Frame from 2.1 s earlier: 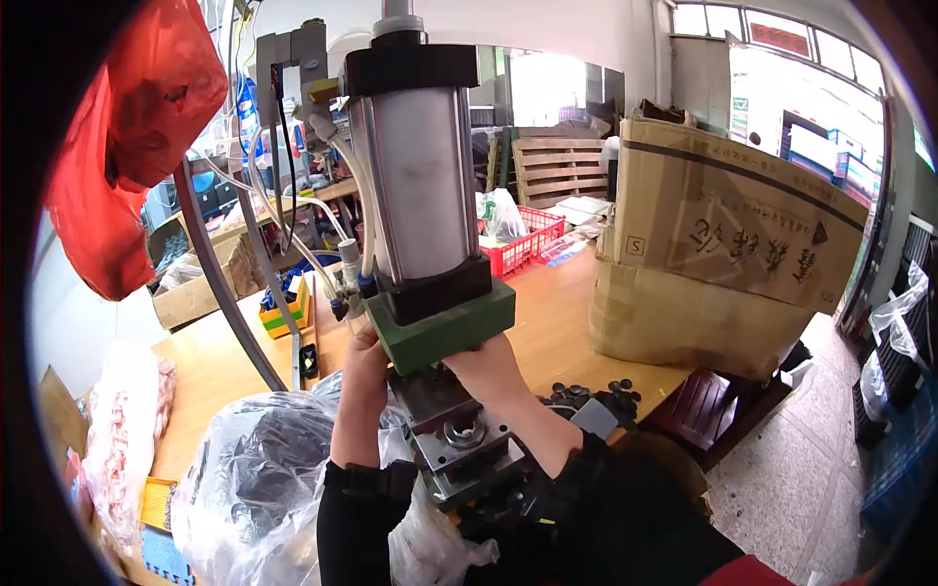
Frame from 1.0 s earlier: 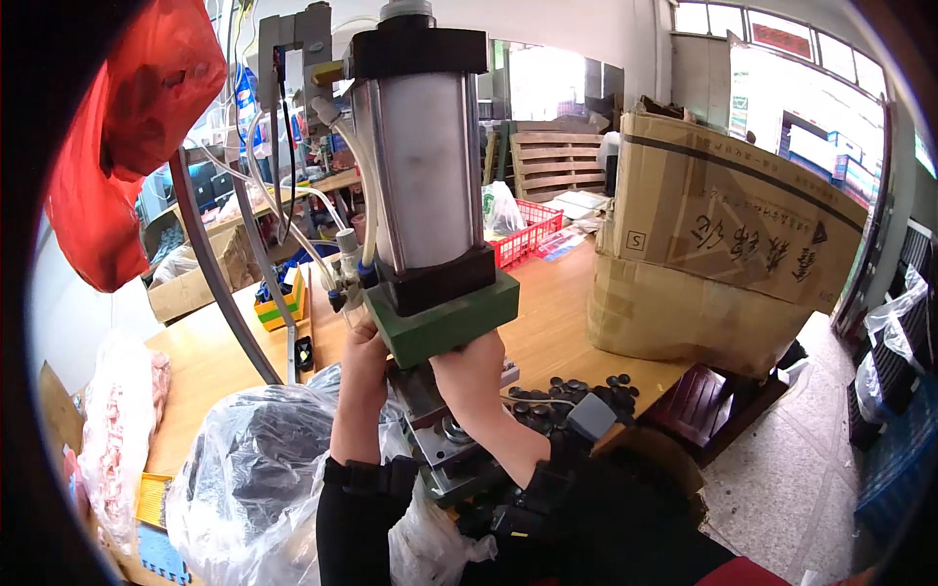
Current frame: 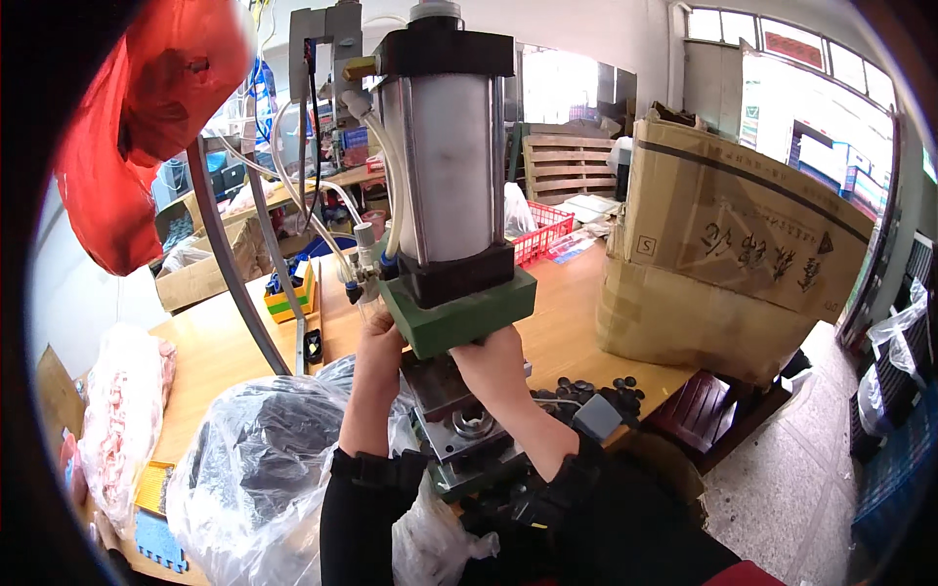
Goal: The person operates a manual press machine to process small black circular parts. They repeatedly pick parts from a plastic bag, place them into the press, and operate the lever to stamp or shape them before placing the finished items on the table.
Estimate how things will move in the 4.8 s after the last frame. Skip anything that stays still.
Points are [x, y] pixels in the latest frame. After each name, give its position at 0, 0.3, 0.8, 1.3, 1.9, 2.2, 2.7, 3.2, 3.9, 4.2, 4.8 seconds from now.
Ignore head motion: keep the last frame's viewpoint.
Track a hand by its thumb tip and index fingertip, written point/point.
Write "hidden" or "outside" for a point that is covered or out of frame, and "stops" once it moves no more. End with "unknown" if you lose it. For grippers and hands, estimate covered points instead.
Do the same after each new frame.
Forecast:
clear plastic bag of black tires: [268, 473] [268, 473] [268, 473] [268, 473] [268, 473] [268, 473] [268, 473] [312, 522] [321, 527] [317, 530] [346, 521]
small black rubber tire: hidden hidden hidden hidden hidden hidden hidden [471, 404] [485, 401] [515, 414] hidden
left hand: [410, 317]/[416, 305] [412, 316]/[418, 304] [410, 315]/[417, 305] [413, 319]/[418, 305] [412, 315]/[418, 306] [417, 313]/[425, 304] [413, 307]/[423, 297] [356, 573]/[369, 573] outside/[356, 577] [250, 514]/[231, 488] [298, 581]/[283, 565]
right hand: [439, 329]/[448, 313] [440, 328]/[448, 313] [442, 329]/[447, 313] [443, 324]/[448, 317] [439, 319]/[463, 304] [439, 318]/[472, 297] [436, 312]/[469, 287] [569, 424]/[576, 442] [470, 407]/[495, 384] [510, 422]/[524, 394] [652, 494]/[663, 473]

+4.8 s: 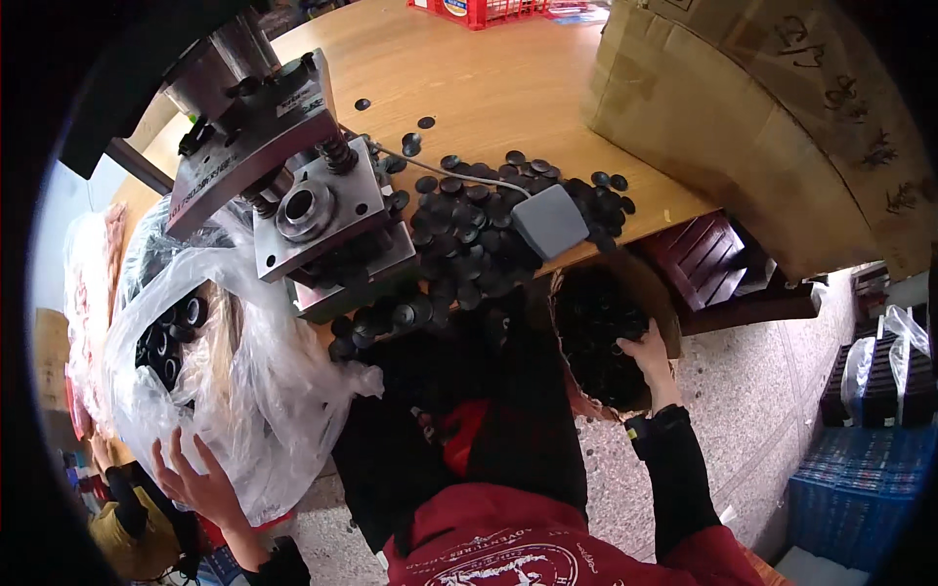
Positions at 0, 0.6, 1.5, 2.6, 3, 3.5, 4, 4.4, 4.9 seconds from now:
clear plastic bag of black tires: [227, 359] [226, 363] [195, 346] [227, 304] [232, 282] [228, 305] [245, 337] [234, 354] [259, 338]
left hand: [187, 445]/[169, 432] [164, 415]/[139, 426] [141, 412]/[121, 382] [170, 382]/[142, 386] [190, 330]/[155, 300] [142, 373]/[138, 359] [166, 425]/[143, 424] [215, 450]/[192, 424] [236, 417]/[202, 421]
right hand: [616, 341]/[636, 318] [460, 424]/[456, 412] [137, 347]/[112, 340] [140, 121]/[144, 110] [111, 171]/[131, 158] [129, 279]/[65, 256] [249, 309]/[223, 271] [248, 424]/[212, 406] [317, 417]/[293, 418]

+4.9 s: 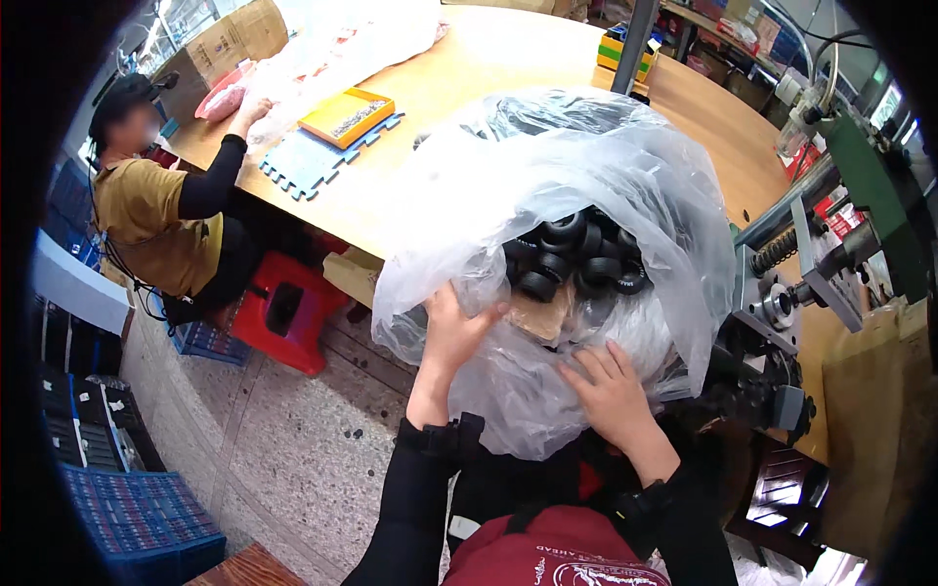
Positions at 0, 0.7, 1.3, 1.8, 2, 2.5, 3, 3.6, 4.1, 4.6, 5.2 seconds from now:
clear plastic bag of black tires: [557, 271] [562, 295] [536, 240] [545, 233] [548, 225] [536, 217] [541, 248] [538, 227] [541, 240] [535, 234] [522, 238]
left hand: [504, 311]/[445, 267] [463, 433]/[442, 374] [435, 118]/[449, 81] [499, 111]/[517, 93] [485, 79]/[480, 83] [455, 150]/[483, 103] [467, 227]/[459, 168] [436, 103]/[449, 93] [433, 133]/[441, 136] [421, 124]/[429, 144] [371, 192]/[385, 171]
right hand: [584, 387]/[564, 368] [668, 375]/[673, 352] [620, 223]/[676, 181] [664, 173]/[667, 183] [680, 160]/[672, 168] [655, 155]/[650, 162] [633, 142]/[641, 143] [637, 132]/[639, 116] [629, 125]/[629, 134] [641, 138]/[639, 135] [649, 148]/[646, 142]

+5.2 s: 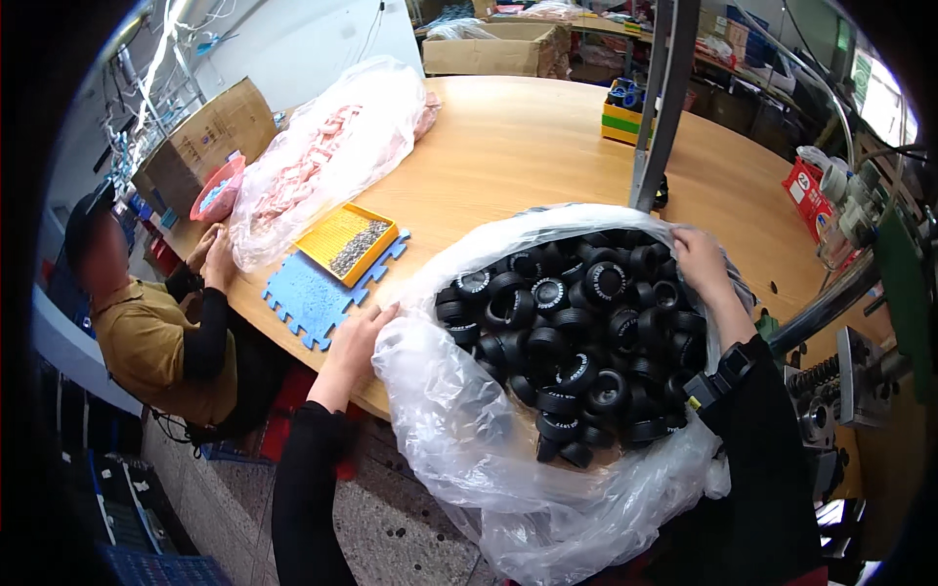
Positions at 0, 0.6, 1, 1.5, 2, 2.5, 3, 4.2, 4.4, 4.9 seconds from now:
clear plastic bag of black tires: [557, 374] [563, 369] [561, 375] [575, 382] [586, 397] [639, 399] stops
small black rubber tire: hidden hidden hidden hidden hidden [695, 473] [807, 419] [820, 420] [820, 420] [824, 413]
small black rubber tire: hidden hidden hidden hidden hidden hidden hidden [668, 427] [642, 418] [699, 469]
left hand: [386, 332]/[397, 306] [418, 387]/[396, 340] [409, 384]/[406, 372] [473, 411]/[460, 371] [558, 463]/[531, 420] [679, 497]/[682, 454] [804, 433]/[803, 388] [685, 443]/[687, 407] [631, 428]/[635, 407] [706, 498]/[694, 435]
right hand: [675, 241]/[670, 231] [577, 413]/[581, 360] [520, 510]/[508, 489] [585, 494]/[561, 481] [706, 560]/[715, 549] unknown

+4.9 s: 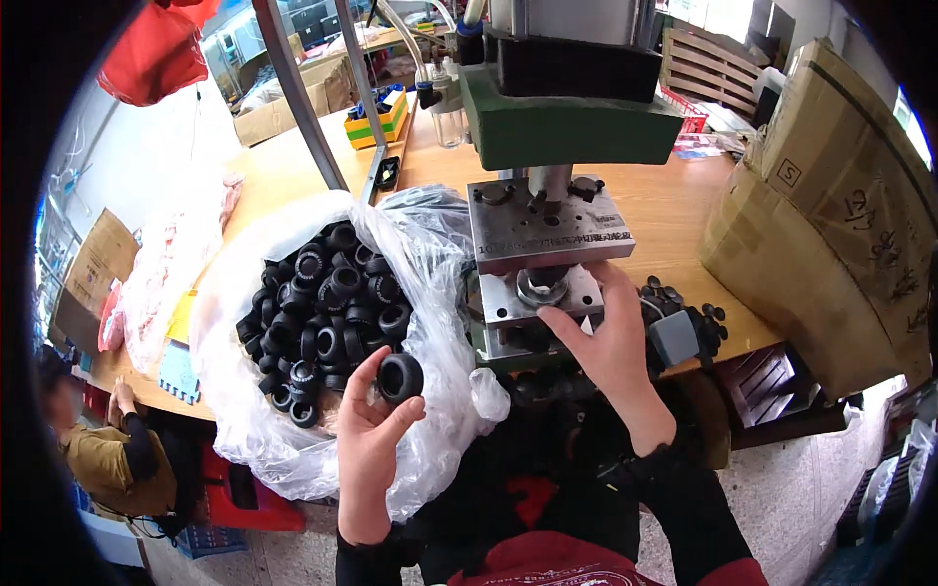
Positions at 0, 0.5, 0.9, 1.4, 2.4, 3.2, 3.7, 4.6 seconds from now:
small black rubber tire: [545, 275] [637, 342] hidden hidden hidden hidden hidden hidden
small black rubber tire: [399, 377] [508, 295] [541, 282] [549, 282] [545, 279] hidden hidden hidden
small black rubber tire: hidden hidden hidden hidden [438, 347] [520, 280] [538, 290] [675, 379]
small black rubber tire: hidden hidden hidden hidden hidden hidden [391, 320] [515, 297]
left hand: [420, 402]/[386, 349] [519, 322]/[486, 273] [557, 296]/[530, 264] [425, 328]/[421, 305] [471, 372]/[437, 308] [550, 294]/[516, 258] [409, 340]/[396, 300] [533, 316]/[508, 270]
right hand: [550, 307]/[581, 270] [617, 348]/[643, 322] [706, 428]/[720, 411] [660, 343]/[671, 325] [538, 281]/[565, 254] [671, 355]/[687, 326] [672, 340]/[677, 320] [663, 383]/[687, 353]

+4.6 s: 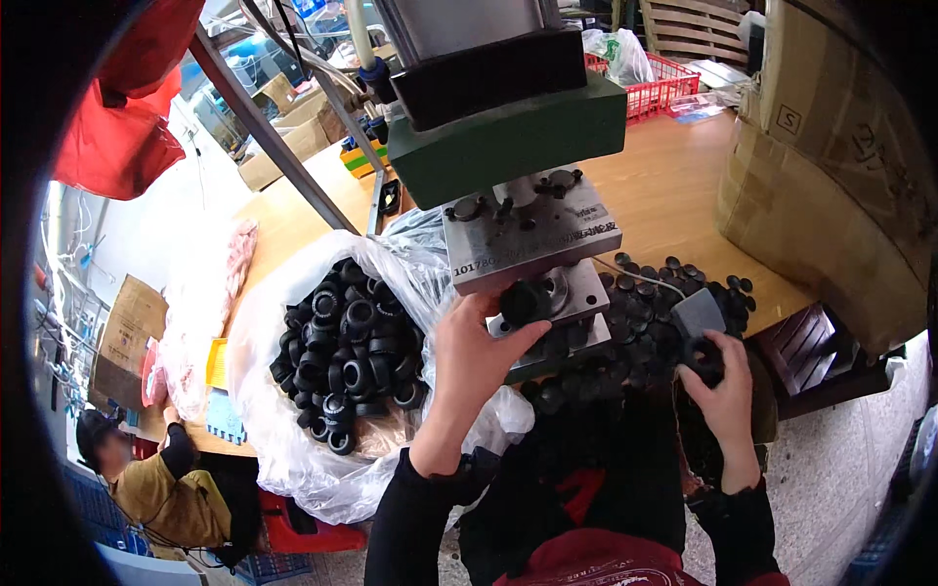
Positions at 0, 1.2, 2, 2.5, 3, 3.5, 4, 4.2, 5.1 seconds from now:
small black rubber tire: [525, 303] [551, 293] [626, 334] hidden hidden hidden hidden hidden hidden
small black rubber tire: hidden [381, 365] [525, 289] [541, 278] [569, 278] [558, 272] [694, 366] hidden hidden
small black rubber tire: hidden hidden hidden [409, 439] [412, 437] [412, 432] [532, 290] [536, 281] [543, 296]
left hand: [536, 324]/[505, 282] [385, 385]/[366, 352] [535, 320]/[502, 279] [557, 297]/[522, 264] [432, 438]/[402, 415] [436, 449]/[398, 405] [554, 309]/[516, 273] [559, 296]/[531, 261] [413, 409]/[396, 396]
right hand: [687, 371]/[710, 335] [690, 323]/[698, 300] [605, 350]/[634, 308] [696, 334]/[710, 301] [702, 316]/[707, 293] [526, 292]/[553, 255] [681, 383]/[708, 349] [729, 407]/[753, 378] [635, 331]/[642, 307]

